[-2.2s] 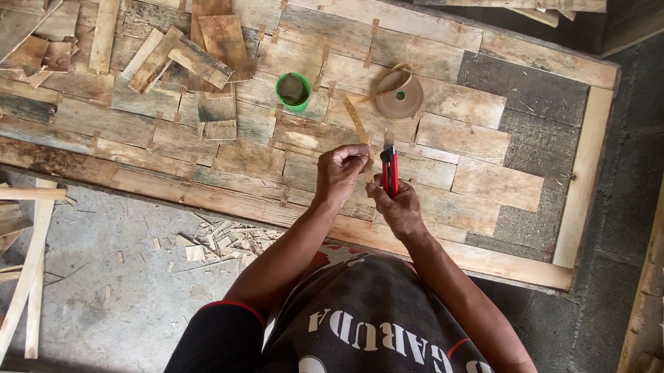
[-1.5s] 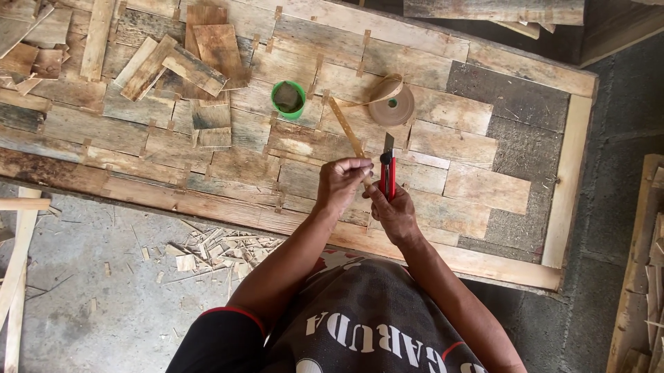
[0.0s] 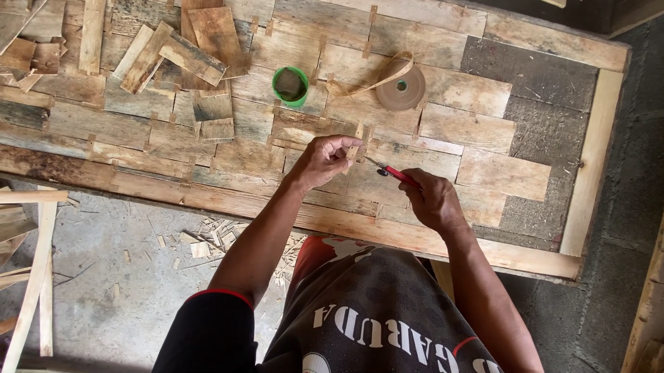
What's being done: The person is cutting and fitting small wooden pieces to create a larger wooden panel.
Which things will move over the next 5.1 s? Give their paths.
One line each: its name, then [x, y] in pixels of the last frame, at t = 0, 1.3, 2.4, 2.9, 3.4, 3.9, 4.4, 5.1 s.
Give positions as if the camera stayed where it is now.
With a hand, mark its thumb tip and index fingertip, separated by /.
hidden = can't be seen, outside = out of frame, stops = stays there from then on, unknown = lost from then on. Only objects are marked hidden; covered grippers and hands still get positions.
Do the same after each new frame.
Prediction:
red utility knife: [395, 173] [380, 172] [392, 171] [389, 170] [383, 171] [394, 173] [398, 170] [390, 168]
brown paper tape strip: [357, 138] [368, 138] [368, 140] [372, 142] [371, 136] [357, 123] [361, 129] [370, 136]
right hand: [405, 184]/[401, 174] [395, 176]/[400, 179] [401, 180]/[401, 174] [399, 179]/[399, 172] [398, 177]/[399, 177] [408, 178]/[412, 183] [407, 178]/[408, 177] [400, 176]/[400, 169]

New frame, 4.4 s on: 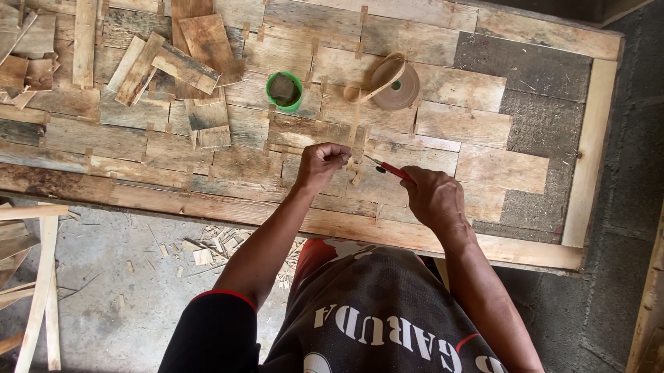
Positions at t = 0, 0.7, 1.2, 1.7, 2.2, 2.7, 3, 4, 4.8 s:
red utility knife: [392, 170] [384, 168] [381, 168] [375, 168] [369, 169] [391, 170] [394, 167] [382, 166] [375, 165]
left hand: [346, 157]/[349, 150] [354, 169]/[359, 155] [355, 172]/[361, 155] [350, 172]/[361, 159] [352, 171]/[358, 158] [338, 159]/[348, 153] [346, 162]/[347, 152] [349, 166]/[355, 149] [350, 172]/[359, 149]
right hand: [402, 177]/[403, 176] [394, 176]/[394, 169] [392, 175]/[393, 170] [390, 175]/[392, 174] [393, 174]/[394, 174] [406, 176]/[410, 181] [404, 173]/[408, 175] [393, 174]/[392, 166] [386, 173]/[386, 167]

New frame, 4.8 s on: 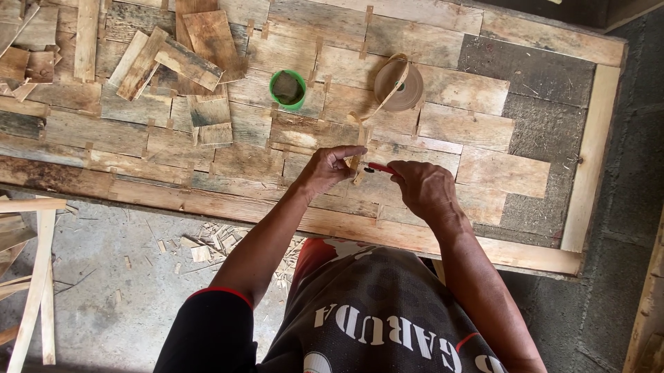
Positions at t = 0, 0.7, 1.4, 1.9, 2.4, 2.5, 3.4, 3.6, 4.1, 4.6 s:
red utility knife: [380, 167] [380, 167] [376, 169] [393, 169] [393, 167] [390, 167] [376, 166] [373, 171] [386, 170] [391, 170]
brown paper tape strip: [362, 137] [362, 136] [362, 134] [350, 131] [350, 132] [350, 132] [360, 133] [365, 134] [348, 128] [349, 131]
left hand: [353, 173]/[364, 150] [353, 172]/[362, 149] [355, 172]/[366, 149] [353, 163]/[356, 148] [348, 159]/[352, 149] [349, 160]/[353, 147] [352, 172]/[360, 153] [356, 173]/[364, 153] [346, 163]/[350, 143] [342, 160]/[352, 149]
right hand: [391, 175]/[390, 170] [390, 176]/[390, 168] [393, 173]/[395, 175] [408, 175]/[412, 177] [403, 176]/[403, 169] [401, 176]/[400, 168] [390, 173]/[391, 171] [394, 174]/[393, 176] [401, 176]/[403, 179] [402, 178]/[404, 172]

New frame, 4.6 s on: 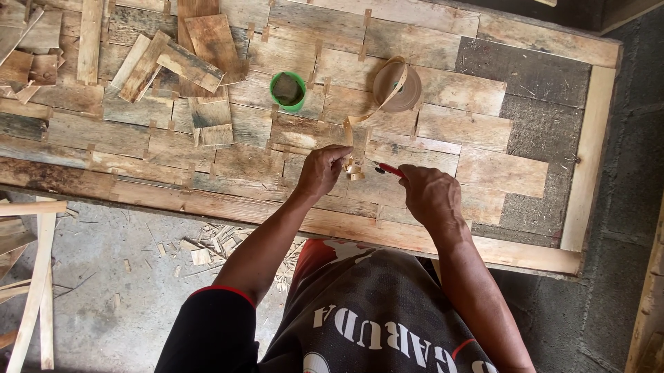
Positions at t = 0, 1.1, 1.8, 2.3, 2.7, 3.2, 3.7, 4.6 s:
red utility knife: [390, 170] [387, 170] [380, 169] [378, 168] [374, 172] [387, 171] [389, 168] [381, 167]
brown paper tape strip: [349, 132] [358, 129] [364, 135] [363, 135] [366, 135] [352, 132] [357, 133] [365, 135]
left hand: [341, 160]/[352, 149] [350, 161]/[355, 148] [354, 176]/[361, 155] [353, 175]/[360, 153] [357, 174]/[365, 155] [349, 167]/[352, 149] [346, 166]/[354, 149] [355, 176]/[363, 151]
right hand: [401, 178]/[403, 172] [399, 179]/[398, 168] [391, 176]/[390, 167] [389, 177]/[388, 167] [394, 175]/[391, 176] [402, 177]/[405, 178] [400, 177]/[400, 169] [393, 176]/[391, 165]

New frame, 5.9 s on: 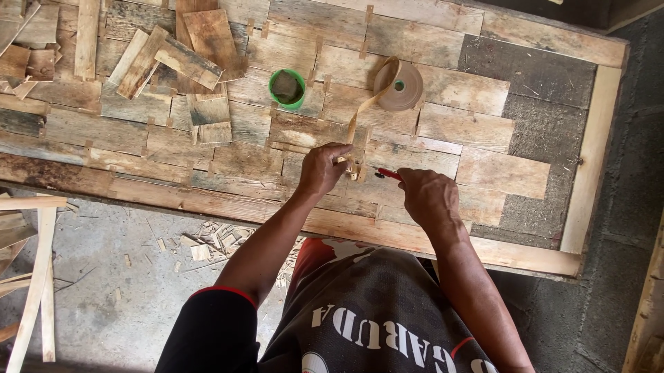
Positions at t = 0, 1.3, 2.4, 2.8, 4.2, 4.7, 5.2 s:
brown paper tape strip: [353, 126] [365, 127] [363, 128] [367, 128] [354, 124] [357, 121] [349, 116]
left hand: [351, 164]/[352, 148] [359, 167]/[363, 151] [355, 165]/[361, 149] [357, 170]/[365, 148] [351, 164]/[355, 147] [351, 152]/[353, 144] [332, 146]/[332, 136]
right hand: [402, 180]/[404, 179] [401, 175]/[399, 164] [397, 173]/[395, 162] [393, 174]/[392, 163] [405, 175]/[405, 169] [402, 172]/[401, 163] [400, 173]/[400, 159]

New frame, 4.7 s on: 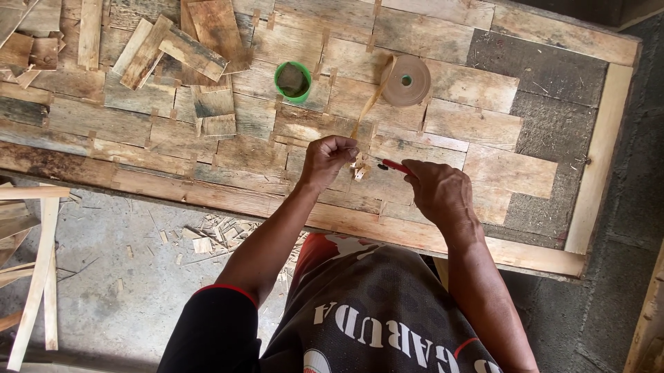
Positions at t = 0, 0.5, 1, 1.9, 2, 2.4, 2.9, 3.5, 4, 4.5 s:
red utility knife: [394, 166] [396, 165] [396, 167] [439, 164] [443, 167] [454, 175] [433, 176] [415, 163] [399, 169] [399, 160]
brown paper tape strip: [360, 120] [352, 116] [343, 123] [377, 106] [390, 99] [375, 68] [341, 97] [359, 141] [375, 157] [381, 154]
left hand: [354, 151]/[355, 143] [335, 146]/[335, 136] [319, 138]/[322, 141] [381, 129]/[389, 117] [382, 125]/[396, 107] [364, 97]/[365, 93] [323, 128]/[319, 125] [362, 158]/[358, 150] [374, 157]/[369, 157] [378, 172]/[377, 165]
right hand: [406, 174]/[405, 164] [404, 175]/[404, 161] [403, 179]/[403, 163] [444, 177]/[446, 164] [450, 183]/[453, 170] [458, 190]/[461, 179] [439, 190]/[440, 175] [405, 182]/[406, 177] [381, 189]/[389, 188] [380, 180]/[389, 179]

